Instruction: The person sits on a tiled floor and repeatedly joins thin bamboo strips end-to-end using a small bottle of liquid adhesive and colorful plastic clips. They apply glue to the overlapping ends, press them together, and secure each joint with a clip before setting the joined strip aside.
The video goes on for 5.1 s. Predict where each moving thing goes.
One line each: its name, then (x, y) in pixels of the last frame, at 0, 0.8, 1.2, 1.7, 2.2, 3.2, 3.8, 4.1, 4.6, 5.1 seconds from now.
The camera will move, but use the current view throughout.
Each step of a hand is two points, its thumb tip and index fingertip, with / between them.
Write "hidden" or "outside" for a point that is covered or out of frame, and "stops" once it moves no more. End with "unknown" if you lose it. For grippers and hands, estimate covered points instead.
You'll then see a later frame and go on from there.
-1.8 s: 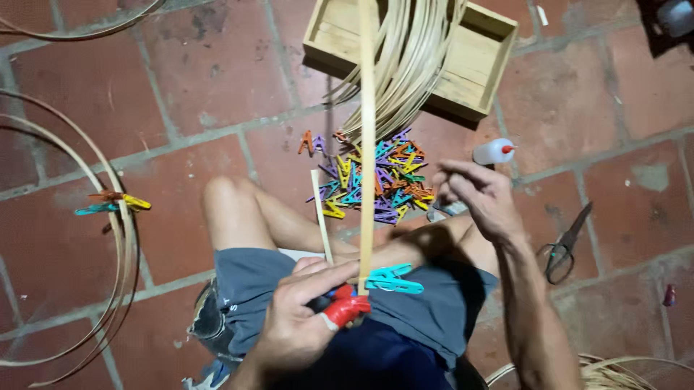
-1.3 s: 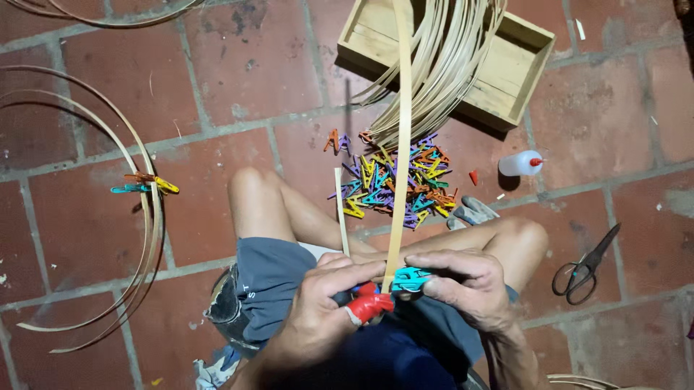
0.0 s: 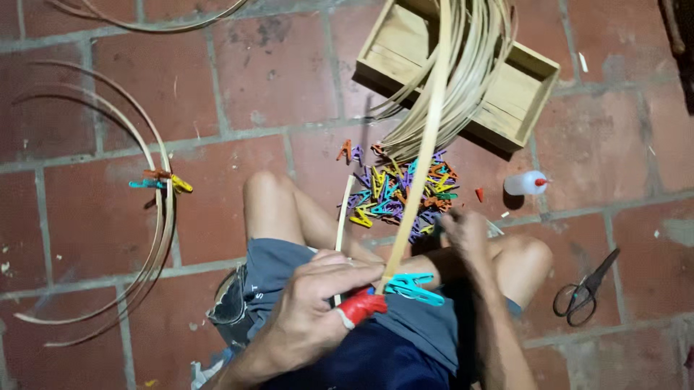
joined bamboo strip: (416, 195) (424, 218) (441, 207) (380, 224) outside (190, 200) stops
teal plastic clip: (412, 288) (397, 310) (376, 313) (350, 318) outside (193, 191) (192, 188) (192, 188) hidden hidden
teal plastic clip: hidden (473, 234) (332, 289) (296, 284) outside (175, 197) stops
thin bamboo strip: hidden hidden hidden hidden hidden hidden (440, 21) (415, 85) (377, 79) (454, 120)
thin bamboo strip: hidden hidden hidden hidden hidden hidden hidden (366, 106) (292, 121) (392, 300)
left hand: (374, 306)/(378, 269) (378, 319)/(380, 298) (364, 328)/(382, 314) (357, 306)/(356, 290) outside (170, 215)/(168, 208) (268, 206)/(268, 193) (308, 98)/(340, 98) outside (362, 276)/(368, 238)
right hand: (443, 214)/(448, 214) (491, 242)/(491, 204) (378, 302)/(368, 282) (569, 204)/(563, 161) (448, 231)/(447, 225) (443, 140)/(438, 146) (405, 107)/(405, 105) (400, 238)/(401, 229) (429, 258)/(430, 252) (442, 149)/(438, 143)

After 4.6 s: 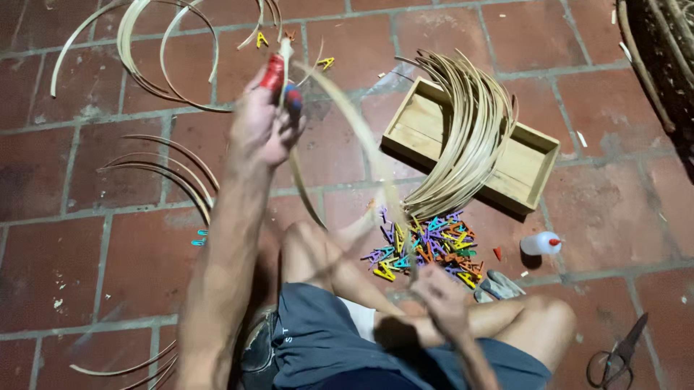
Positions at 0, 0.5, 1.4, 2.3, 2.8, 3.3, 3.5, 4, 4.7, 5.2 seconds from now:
thin bamboo strip: (363, 135) (412, 154) (447, 149) (364, 162) (374, 149) (376, 151) (389, 156) (405, 161) (407, 164) (361, 145)
thin bamboo strip: (295, 163) (374, 302) (378, 284) (399, 292) (409, 296) (404, 313) (407, 323) (411, 336) (409, 337) (388, 293)
glue bottle with red nozzle: (540, 244) (540, 244) (540, 244) (540, 244) (523, 229) (501, 220) (497, 248) (500, 255) (487, 229) (514, 197)
left hand: (273, 65)/(287, 70) (348, 283)/(353, 248) (364, 299)/(379, 265) (399, 291)/(399, 263) (405, 277)/(401, 249) (404, 279)/(397, 243) (413, 283)/(404, 243) (429, 298)/(426, 252) (430, 299)/(429, 257) (370, 272)/(370, 237)
right hand: (414, 286)/(415, 281) (405, 174)/(403, 172) (419, 214)/(418, 204) (394, 276)/(408, 227) (523, 228)/(542, 232) (490, 225)/(516, 212) (484, 279)/(515, 228) (504, 296)/(506, 249) (521, 299)/(498, 238) (504, 224)/(528, 199)

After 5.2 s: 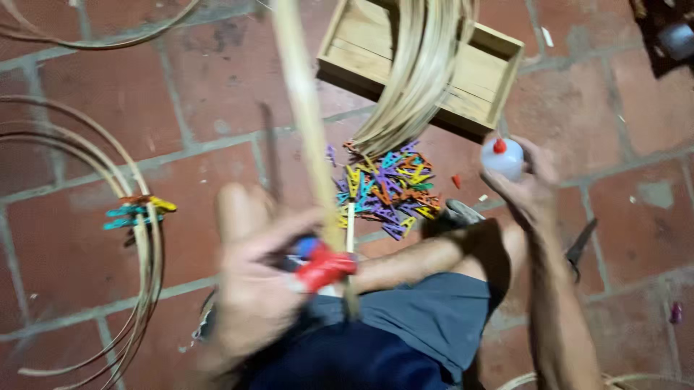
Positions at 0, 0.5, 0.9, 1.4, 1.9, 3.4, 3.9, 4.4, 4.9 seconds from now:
thin bamboo strip: (304, 103) (256, 81) (313, 112) (253, 142) (264, 150) (252, 147) (254, 125) (247, 131) (262, 168)
thin bamboo strip: (350, 292) (322, 251) (324, 245) (307, 213) (327, 293) (302, 179) (227, 182) (212, 175) (193, 220)
glue bottle with red nozzle: (502, 159) (477, 169) (480, 175) stops
orange plastic clip: hidden hidden hidden hidden hidden (317, 232) (329, 229) (320, 224) (317, 260)
left hand: (326, 269)/(327, 222) (252, 265)/(235, 219) (327, 274)/(323, 239) (327, 273)/(324, 238) (327, 274)/(320, 239) (282, 287)/(261, 242) (297, 260)/(295, 218) (286, 252)/(284, 223) (302, 268)/(303, 242)
right hand: (486, 175)/(513, 144) (470, 189)/(488, 179) (383, 201)/(388, 198) (383, 203)/(382, 188) (379, 217)/(380, 204) (403, 209)/(403, 201) (355, 235)/(349, 222) (345, 221)/(342, 209) (356, 230)/(353, 217)

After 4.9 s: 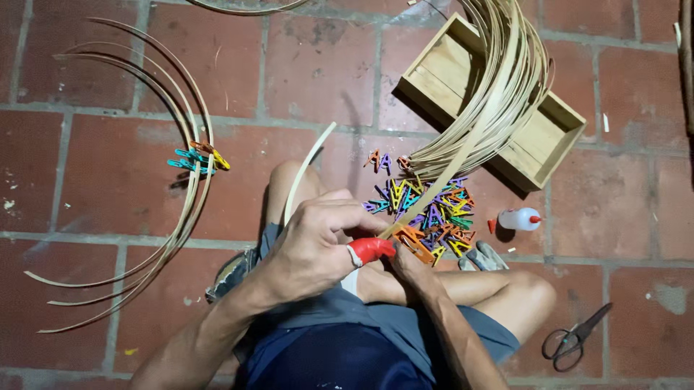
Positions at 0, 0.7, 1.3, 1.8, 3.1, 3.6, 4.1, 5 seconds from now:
thin bamboo strip: (483, 125) (567, 135) (99, 40) (181, 107) (174, 116) stops
thin bamboo strip: (297, 179) (296, 207) (93, 282) (164, 274) hidden hidden hidden hidden
orange plastic clip: (412, 241) (433, 284) (145, 112) (215, 158) (286, 168) hidden hidden hidden
teal plastic clip: hidden (403, 243) (30, 115) (189, 166) (216, 185) stops
thin bamboo strip: hidden hidden hidden hidden hidden (530, 132) (530, 119) (586, 77)
left hand: (381, 249)/(387, 226) (401, 285)/(406, 266) (96, 153)/(81, 133) (190, 191)/(190, 184) (382, 258)/(408, 222) (333, 231)/(350, 222) (323, 237)/(337, 229) (334, 232)/(345, 224)
right hand: (394, 242)/(395, 229) (397, 268)/(373, 201) (482, 206)/(481, 195) (445, 240)/(443, 236) (431, 271)/(429, 256) (525, 153)/(519, 154) (506, 146)/(507, 145) (530, 114)/(523, 113)

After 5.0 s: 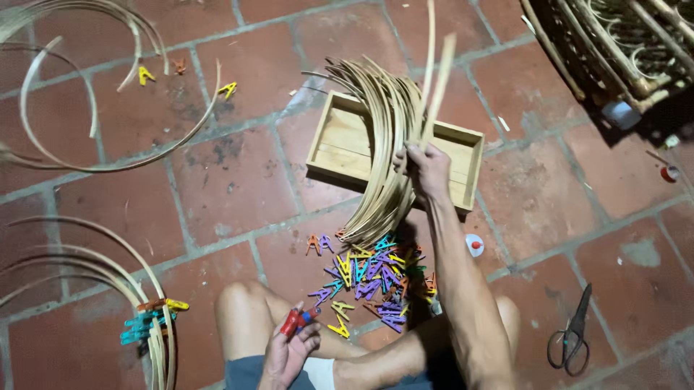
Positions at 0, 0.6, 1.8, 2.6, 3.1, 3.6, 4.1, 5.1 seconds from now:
glue bottle with red nozzle: (473, 246) (473, 246) (473, 246) (473, 246) (473, 246) (473, 246) (473, 246) (439, 298)
thin bamboo strip: (436, 103) (310, 145) (384, 216) (368, 202) (378, 213) (305, 237) (274, 229) (304, 226)
thin bamboo strip: (426, 87) (271, 211) (323, 342) outside (311, 380) (296, 341) outside outside
left hand: (291, 316)/(301, 302) (176, 156)/(181, 122) (319, 375)/(317, 331) (328, 366)/(328, 328) (341, 383)/(342, 341) outside/(316, 338) (332, 386)/(322, 342) (363, 382)/(352, 333)
right hand: (410, 145)/(406, 146) (341, 260)/(335, 256) (399, 99)/(377, 93) (347, 247)/(331, 221) (364, 334)/(359, 314) (337, 358)/(327, 339) (405, 272)/(409, 250) (448, 314)/(462, 265)

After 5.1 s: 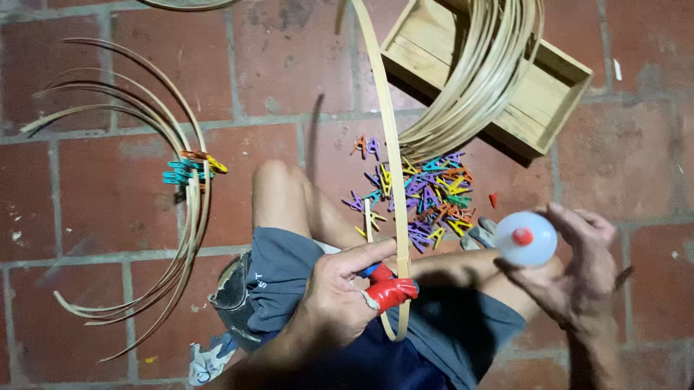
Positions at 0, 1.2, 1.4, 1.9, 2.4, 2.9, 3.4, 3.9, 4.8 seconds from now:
glue bottle with red nozzle: (525, 239) (505, 263) (509, 261) (531, 186) (523, 192) stops
thin bamboo strip: (388, 119) (417, 131) (419, 130) (343, 100) (281, 101) (394, 119) (403, 128) (422, 135) (97, 211)
thin bamboo strip: (395, 336) (406, 338) (406, 339) (385, 290) (380, 288) (374, 330) (385, 338) (387, 342) (324, 238)
purple plastic clip: hidden hidden hidden hidden hidden hidden (432, 281) (433, 289) (308, 243)
left hand: (408, 294)/(405, 247) (426, 304)/(430, 253) (424, 303)/(429, 254) (343, 278)/(351, 234) (325, 285)/(325, 236) (375, 310)/(381, 263) (395, 317)/(395, 268) (399, 326)/(410, 280) (239, 278)/(264, 207)
right hand: (507, 262)/(550, 216) (532, 299)/(525, 239) (522, 289)/(530, 237) (511, 186)/(537, 177) (434, 233)/(434, 226) (430, 219)/(434, 215) (465, 291)/(469, 272) (461, 297)/(465, 291) (379, 215)/(381, 212)

